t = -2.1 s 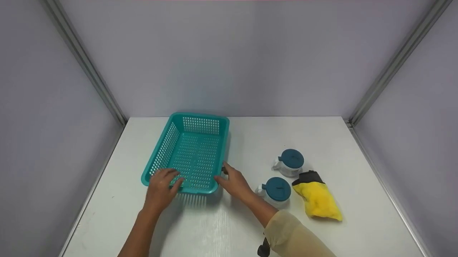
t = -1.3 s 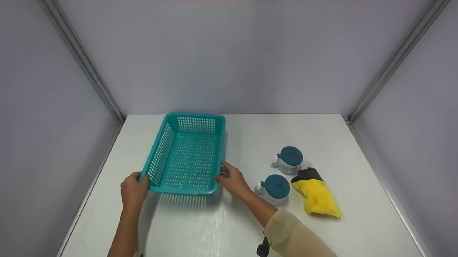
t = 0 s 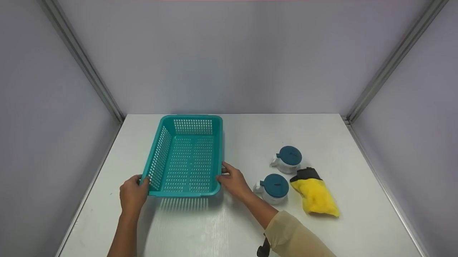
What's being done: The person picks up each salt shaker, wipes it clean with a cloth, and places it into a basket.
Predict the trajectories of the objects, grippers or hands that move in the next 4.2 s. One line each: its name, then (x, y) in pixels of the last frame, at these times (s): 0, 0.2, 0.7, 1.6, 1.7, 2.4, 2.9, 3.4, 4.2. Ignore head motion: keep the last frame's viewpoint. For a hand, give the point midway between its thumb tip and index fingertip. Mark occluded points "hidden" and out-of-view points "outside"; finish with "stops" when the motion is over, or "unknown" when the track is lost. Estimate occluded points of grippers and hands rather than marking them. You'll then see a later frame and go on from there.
left hand: (144, 177) (143, 176) (141, 175) (147, 166) (151, 164) (189, 158) (215, 159) (231, 164) (245, 169)
right hand: (218, 168) (218, 168) (217, 167) (233, 160) (238, 160) (265, 155) (285, 159) (303, 167) (302, 177)

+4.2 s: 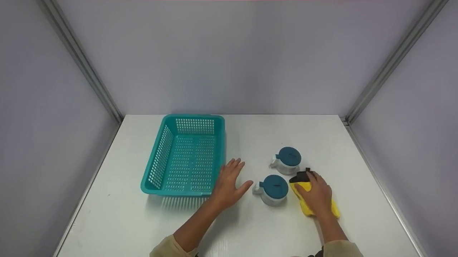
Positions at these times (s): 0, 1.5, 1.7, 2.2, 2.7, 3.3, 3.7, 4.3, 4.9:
salt shaker with blue lid: (274, 190) (274, 190) (274, 190) (275, 189) (272, 189) (266, 185) stops
left hand: (247, 172) (263, 181) (265, 185) (262, 189) (261, 191) (255, 187) (254, 186) (252, 184) (251, 182)

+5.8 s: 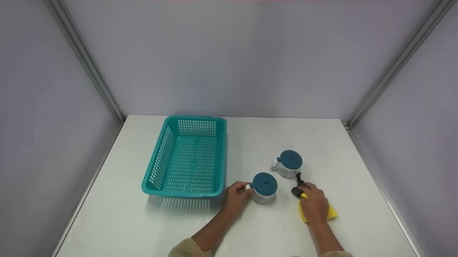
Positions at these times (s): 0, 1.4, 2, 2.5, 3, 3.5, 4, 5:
salt shaker with blue lid: (264, 188) (263, 187) (262, 184) (262, 180) (262, 178) (260, 174) (261, 175) (259, 171)
yellow and black cloth: (310, 201) (308, 201) (307, 201) (297, 197) (293, 191) (284, 183) (279, 181) (270, 182)
left hand: (251, 187) (250, 186) (250, 182) (250, 181) (250, 178) (247, 176) stops
right hand: (301, 191) (298, 189) (300, 189) (294, 184) (294, 176) (287, 169) (281, 168) (272, 176)

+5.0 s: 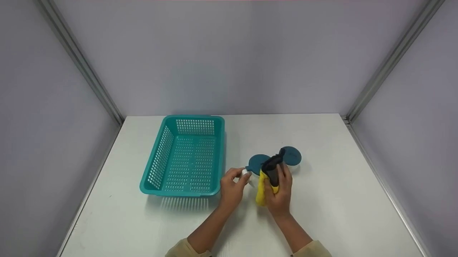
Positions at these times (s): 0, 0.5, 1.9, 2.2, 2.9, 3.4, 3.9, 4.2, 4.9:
yellow and black cloth: (268, 179) (266, 179) (276, 183) (278, 182) (268, 177) (265, 179) (264, 181) (265, 184) (264, 187)
left hand: (247, 171) (246, 172) (248, 175) (247, 175) (244, 172) (243, 171) (242, 169) (242, 168) (240, 165)
right hand: (270, 173) (264, 177) (276, 174) (280, 174) (257, 179) (251, 182) (248, 187) (245, 191) (245, 194)

